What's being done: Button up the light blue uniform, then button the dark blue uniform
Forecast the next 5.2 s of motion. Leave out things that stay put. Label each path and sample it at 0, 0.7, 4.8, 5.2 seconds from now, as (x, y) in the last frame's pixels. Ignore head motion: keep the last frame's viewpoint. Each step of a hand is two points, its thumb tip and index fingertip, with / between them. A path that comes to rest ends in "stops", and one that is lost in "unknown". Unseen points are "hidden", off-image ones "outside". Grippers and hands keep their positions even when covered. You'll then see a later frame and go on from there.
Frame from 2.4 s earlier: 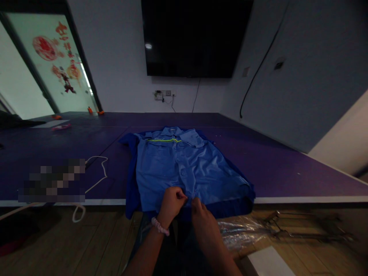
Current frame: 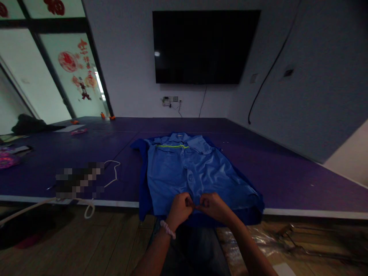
light blue uniform shirt: (190, 172) (187, 171) (346, 102) (281, 158)
left hand: (193, 207)/(193, 207) (194, 213)/(194, 212) (309, 92)/(296, 109) (254, 156)/(253, 151)

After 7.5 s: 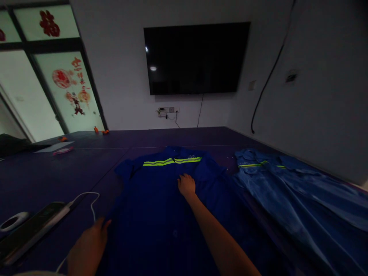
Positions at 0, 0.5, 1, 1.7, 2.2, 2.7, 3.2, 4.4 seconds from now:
dark blue uniform shirt: (174, 211) (171, 206) (174, 202) stops
left hand: (108, 223)/(107, 226) (164, 174)/(165, 172) (170, 168)/(171, 170) (171, 167)/(172, 168) (170, 168)/(172, 169) (171, 168)/(174, 168) (171, 167)/(173, 166) (170, 168)/(173, 165)
right hand: (179, 180)/(179, 178) (176, 170)/(176, 170) (174, 169)/(173, 169) stops

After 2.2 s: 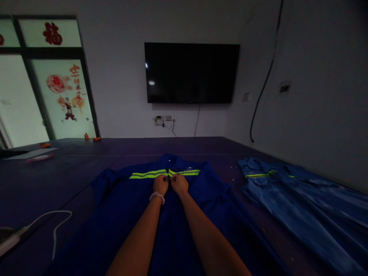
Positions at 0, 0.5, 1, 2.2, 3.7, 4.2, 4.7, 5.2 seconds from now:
left hand: (167, 179)/(169, 180) (168, 178)/(171, 179) (168, 177)/(171, 177) (167, 178)/(171, 175) (170, 177)/(173, 178) (176, 187)/(171, 194) (166, 194)/(168, 198) (166, 197)/(168, 202)
right hand: (173, 180)/(171, 180) (172, 181)/(172, 182) (172, 179)/(171, 180) (173, 179)/(171, 179) (175, 177)/(172, 177) (175, 183)/(172, 172) (170, 199)/(167, 197) (170, 199)/(167, 200)

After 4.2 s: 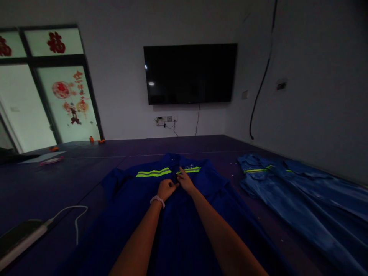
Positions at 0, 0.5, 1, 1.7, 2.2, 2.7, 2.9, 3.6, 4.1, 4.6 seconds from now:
dark blue uniform shirt: (173, 219) (173, 214) (171, 216) (172, 217) (172, 217) (173, 217) (173, 217) (172, 218) (172, 218) (168, 224)
left hand: (179, 183)/(174, 189) (170, 189)/(172, 193) (170, 192)/(172, 196) (169, 191)/(171, 195) (172, 197)/(172, 196) (172, 195)/(171, 199) (172, 194)/(173, 198) (171, 194)/(174, 195) (175, 194)/(172, 198) (166, 218)/(164, 222)
right hand: (178, 180)/(175, 169) (174, 194)/(171, 192) (173, 194)/(171, 195) (175, 194)/(175, 195) (177, 192)/(174, 194) (177, 192)/(173, 193) (177, 192)/(174, 193) (177, 193)/(172, 191) (183, 189)/(179, 187) (171, 217)/(168, 217)

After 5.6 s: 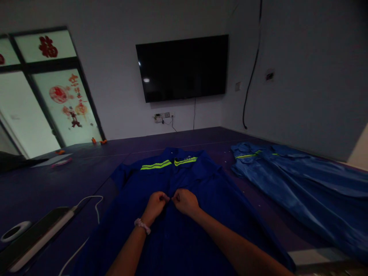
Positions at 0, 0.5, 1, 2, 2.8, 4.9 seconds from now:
left hand: (167, 199)/(169, 202) (172, 204)/(170, 205) (172, 202)/(170, 206) (173, 199)/(170, 205) (171, 202)/(170, 205) (171, 236)/(170, 239)
right hand: (174, 200)/(174, 201) (175, 199)/(173, 200) (175, 198)/(171, 200) (177, 198)/(174, 199) (180, 195)/(176, 197) (176, 232)/(169, 228)

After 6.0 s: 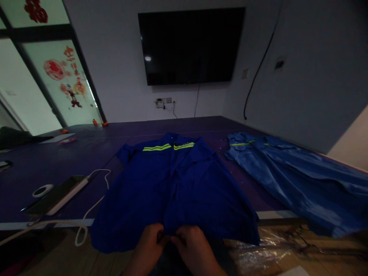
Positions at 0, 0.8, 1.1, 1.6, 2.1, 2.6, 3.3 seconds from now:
left hand: (166, 236)/(165, 239) (167, 238)/(173, 236) (166, 241)/(174, 236) (166, 246)/(175, 233) (187, 237)/(188, 236) (170, 147)/(173, 147) (173, 151)/(171, 152)
right hand: (175, 235)/(173, 241) (180, 240)/(177, 244) (181, 240)/(174, 245) (180, 238)/(176, 248) (188, 201)/(184, 207) (174, 146)/(173, 148) (175, 146)/(176, 147)

